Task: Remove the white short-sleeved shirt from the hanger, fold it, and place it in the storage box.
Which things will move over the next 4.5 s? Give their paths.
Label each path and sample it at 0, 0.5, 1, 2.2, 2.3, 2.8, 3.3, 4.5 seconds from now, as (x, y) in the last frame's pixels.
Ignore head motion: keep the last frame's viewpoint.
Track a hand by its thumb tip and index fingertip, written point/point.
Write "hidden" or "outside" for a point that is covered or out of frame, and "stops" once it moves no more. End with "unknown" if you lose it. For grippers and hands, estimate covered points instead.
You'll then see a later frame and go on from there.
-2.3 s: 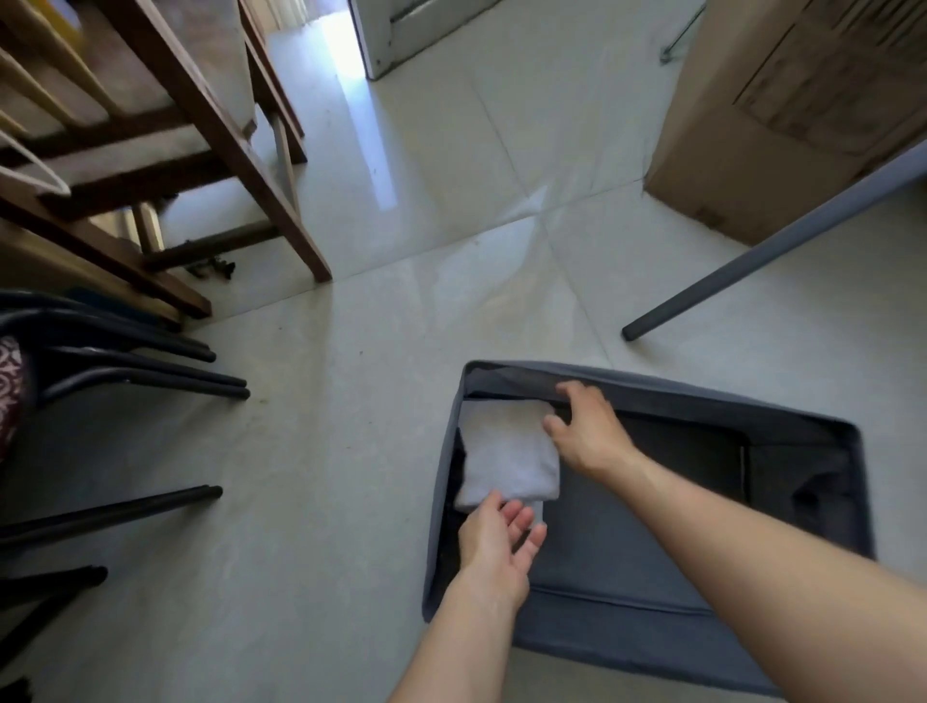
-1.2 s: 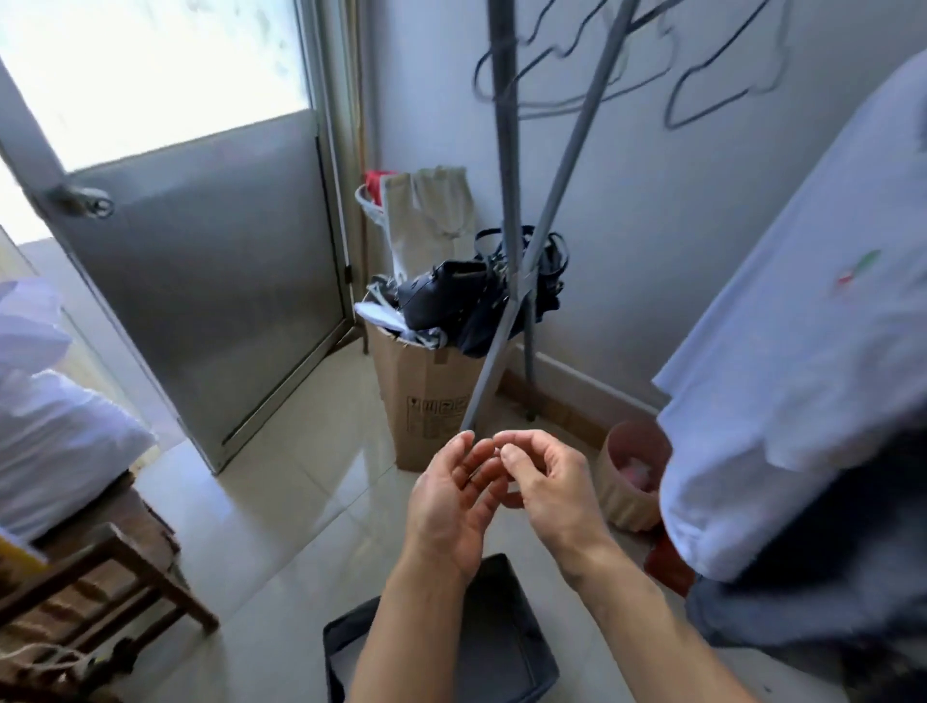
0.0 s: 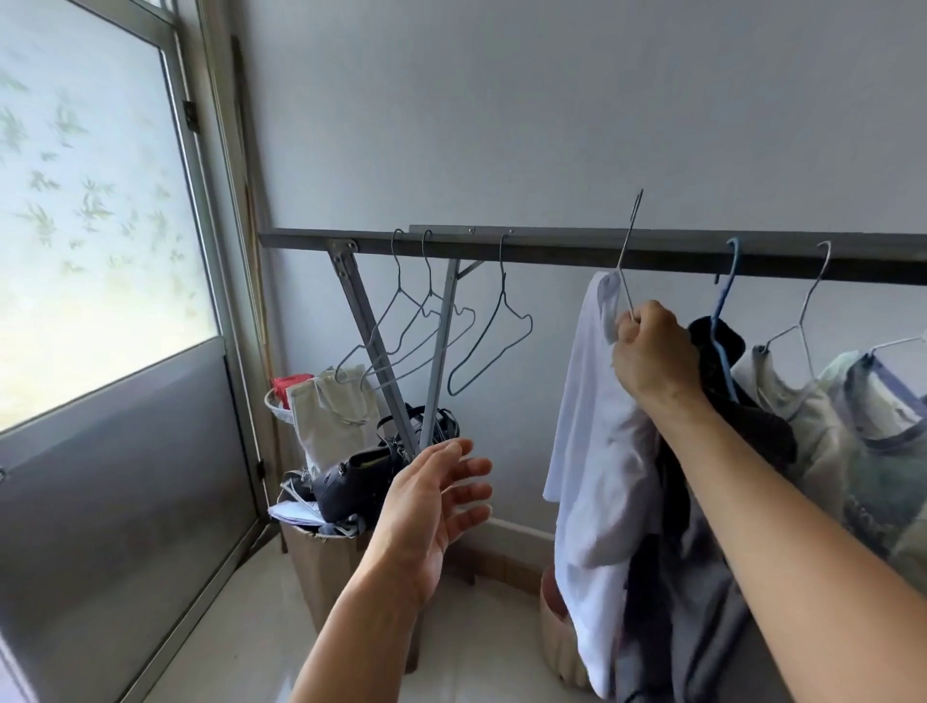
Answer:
white T-shirt with red print: (601, 471) (639, 588) (544, 614) (313, 609) (324, 609) (352, 566) (367, 564) (365, 623)
light gray wire hanger: (627, 297) (570, 373) (504, 412) (477, 411) (547, 369) (582, 300) (545, 338) (547, 357)
left hand: (462, 445)/(477, 444) (466, 411)/(472, 382) (419, 433)/(406, 486) (301, 418)/(282, 461) (303, 422)/(282, 464) (369, 405)/(345, 441) (393, 389)/(373, 425) (338, 417)/(349, 429)
right hand: (637, 319)/(629, 330) (646, 403)/(632, 415) (577, 427)/(568, 444) (484, 351)/(488, 368) (573, 306)/(567, 322) (611, 288)/(601, 296) (557, 318)/(564, 308) (341, 424)/(353, 441)

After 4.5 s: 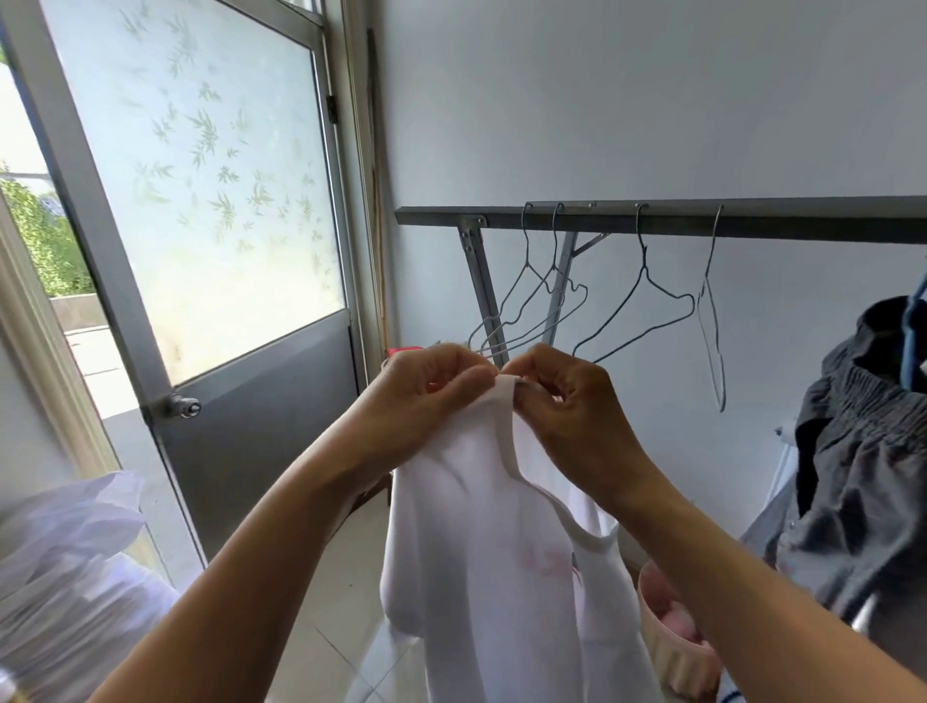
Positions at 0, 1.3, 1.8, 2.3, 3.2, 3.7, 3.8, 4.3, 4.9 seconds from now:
white T-shirt with red print: (500, 565) (472, 606) (434, 589) (467, 579) (507, 598) (484, 585) (483, 583) (459, 536) (460, 526)
left hand: (490, 375)/(498, 388) (320, 377)/(324, 395) (316, 403)/(323, 421) (342, 396)/(351, 426) (450, 391)/(493, 428) (514, 426)/(490, 411) (510, 413)/(493, 421) (495, 351)/(469, 382) (442, 355)/(442, 389)
right hand: (494, 381)/(503, 398) (566, 443)/(571, 454) (590, 411)/(581, 447) (555, 403)/(569, 442) (466, 394)/(478, 422) (487, 413)/(475, 426) (496, 402)/(486, 411) (546, 461)/(548, 480) (560, 394)/(584, 432)

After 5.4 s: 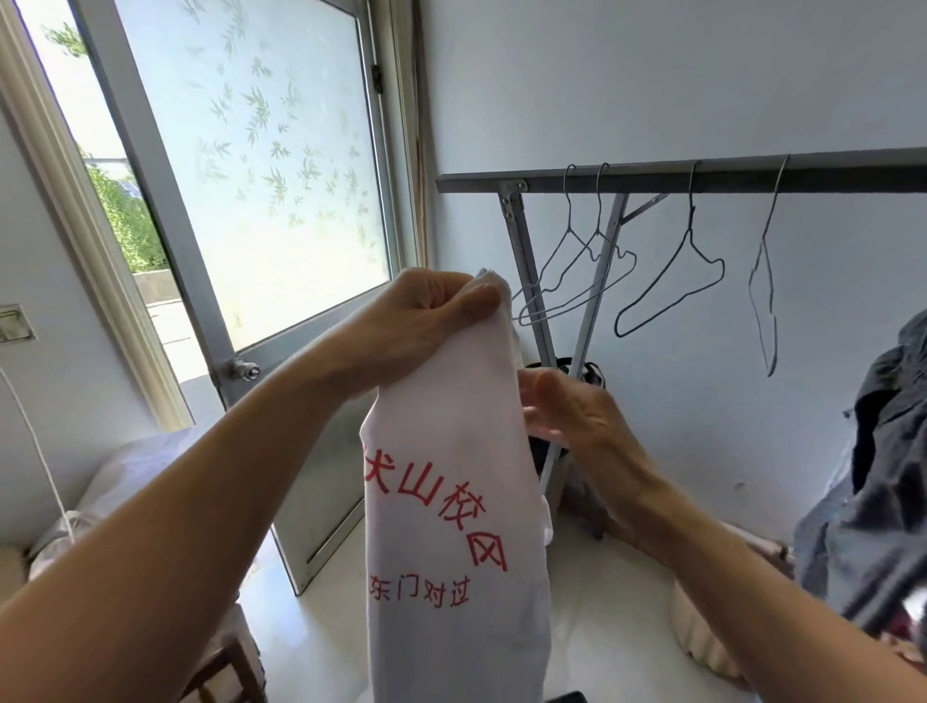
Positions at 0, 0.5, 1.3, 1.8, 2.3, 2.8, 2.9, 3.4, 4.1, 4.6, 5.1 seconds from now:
white T-shirt with red print: (453, 507) (473, 510) (476, 508) (512, 525) (519, 521) (514, 502) (519, 505) (528, 427) (487, 451) (485, 467) (485, 541)
left hand: (501, 285)/(489, 332) (482, 256)/(464, 267) (474, 417)/(470, 382) (465, 402)/(457, 408) (480, 454)/(492, 434) (491, 422)/(496, 430) (484, 410)/(489, 419) (471, 436)/(521, 467) (453, 430)/(469, 421) (455, 470)/(471, 448) (418, 519)/(446, 505)
right hand: (513, 391)/(490, 388) (484, 457)/(488, 438) (514, 459)/(527, 384) (532, 412)/(529, 404) (539, 372)/(532, 370) (543, 440)/(530, 430) (548, 430)/(537, 424) (542, 395)/(530, 394) (529, 426)/(520, 437) (538, 448)/(510, 454) (520, 517)/(531, 467)

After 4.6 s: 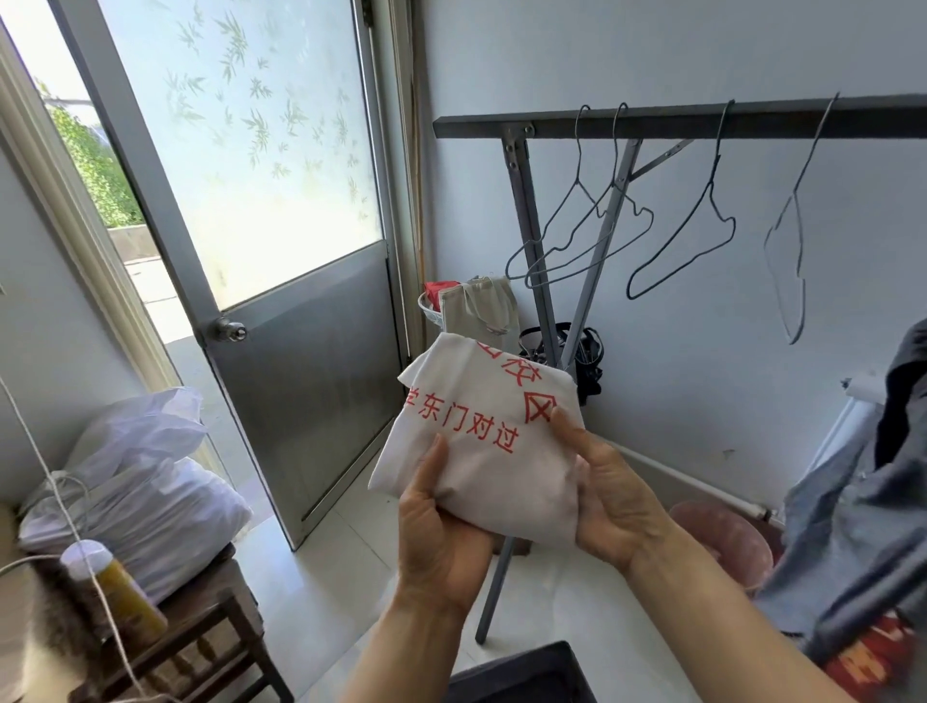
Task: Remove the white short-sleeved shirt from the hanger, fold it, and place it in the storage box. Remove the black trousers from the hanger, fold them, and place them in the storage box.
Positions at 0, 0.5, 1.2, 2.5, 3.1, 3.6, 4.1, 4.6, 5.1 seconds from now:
white T-shirt with red print: (485, 438) (483, 513) (449, 621) outside outside outside outside hidden hidden
left hand: (452, 440)/(469, 417) (413, 491)/(441, 473) (400, 571)/(399, 580) outside outside/(491, 702) (489, 701)/(495, 688) (499, 606)/(505, 596) (583, 505)/(593, 495) (741, 382)/(760, 370)
right hand: (542, 417)/(511, 423) (520, 488)/(531, 436) (474, 568)/(480, 544) outside outside outside/(505, 699) (520, 618)/(512, 610) (609, 516)/(594, 508) (790, 384)/(766, 374)

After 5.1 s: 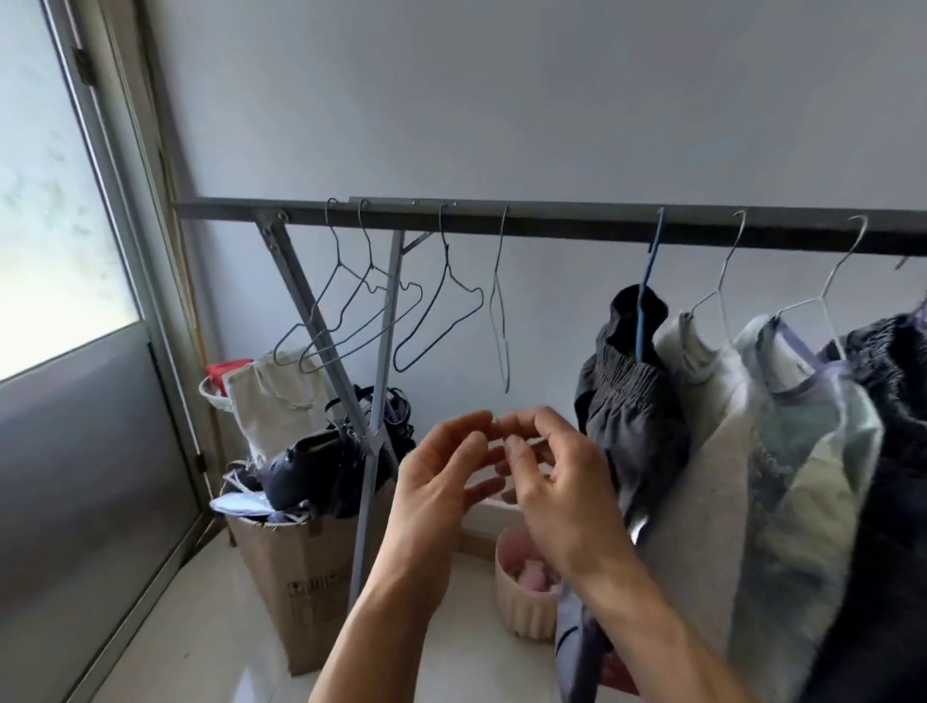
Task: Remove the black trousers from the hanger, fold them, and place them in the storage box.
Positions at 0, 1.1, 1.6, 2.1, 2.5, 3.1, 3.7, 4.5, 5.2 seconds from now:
black trousers: (630, 428) (573, 487) (549, 529) (535, 518) (515, 571) (389, 586) (331, 542) (376, 549) (384, 597)
blue hanger: (642, 312) (621, 297) (579, 395) (571, 420) (583, 435) (681, 407) (545, 370) (557, 334) (557, 334)
left hand: (479, 435)/(493, 421) (640, 386)/(617, 344) (550, 536)/(523, 487) (528, 566)/(497, 529) (524, 540)/(480, 524) (416, 502)/(403, 499) (355, 436)/(325, 432) (316, 304)/(323, 282) (311, 422)/(279, 408)
right hand: (509, 431)/(492, 426) (594, 345)/(594, 337) (580, 377)/(588, 372) (581, 399)/(586, 395) (571, 397)/(581, 389) (647, 323)/(623, 348) (553, 332)/(540, 336) (373, 367)/(376, 362) (476, 443)/(452, 360)

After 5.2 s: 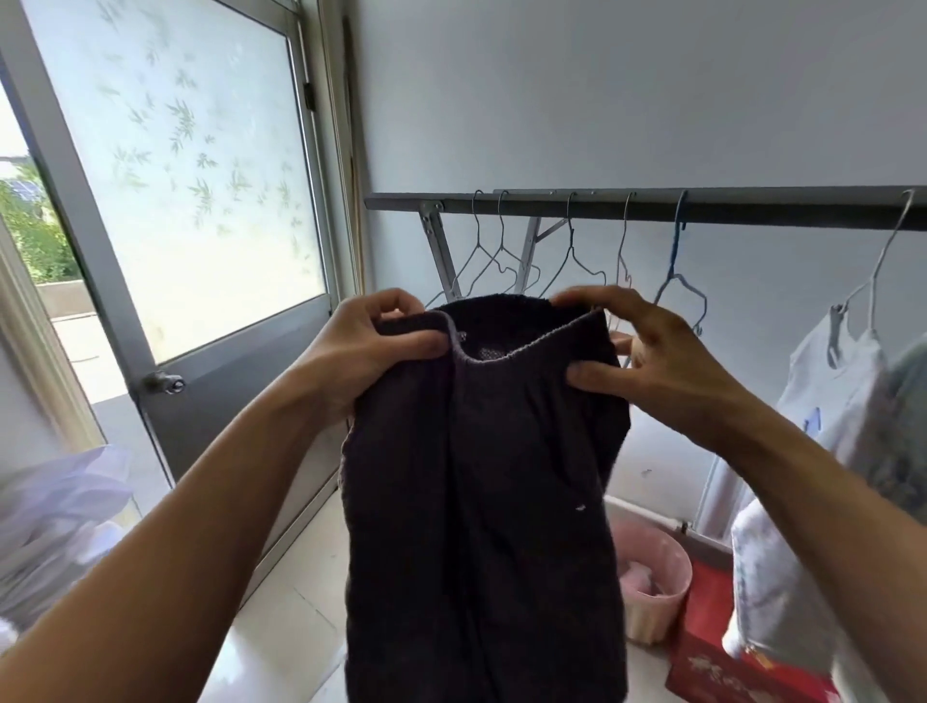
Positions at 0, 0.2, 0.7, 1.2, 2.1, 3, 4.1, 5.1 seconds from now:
black trousers: (485, 507) (458, 524) (440, 563) (526, 575) (435, 549) (480, 558) (433, 606) (441, 602)
left hand: (449, 344)/(430, 331) (432, 344)/(421, 328) (411, 396)/(409, 354) (412, 379)/(413, 415) (403, 403)/(409, 397) (401, 517)/(398, 494) (326, 430)/(378, 437) (331, 469)/(329, 386)
right hand: (564, 376)/(551, 308) (605, 388)/(611, 371) (536, 377)/(593, 374) (491, 399)/(504, 370) (470, 352)/(481, 296) (482, 357)/(477, 358) (499, 430)/(500, 374) (506, 450)/(485, 382)

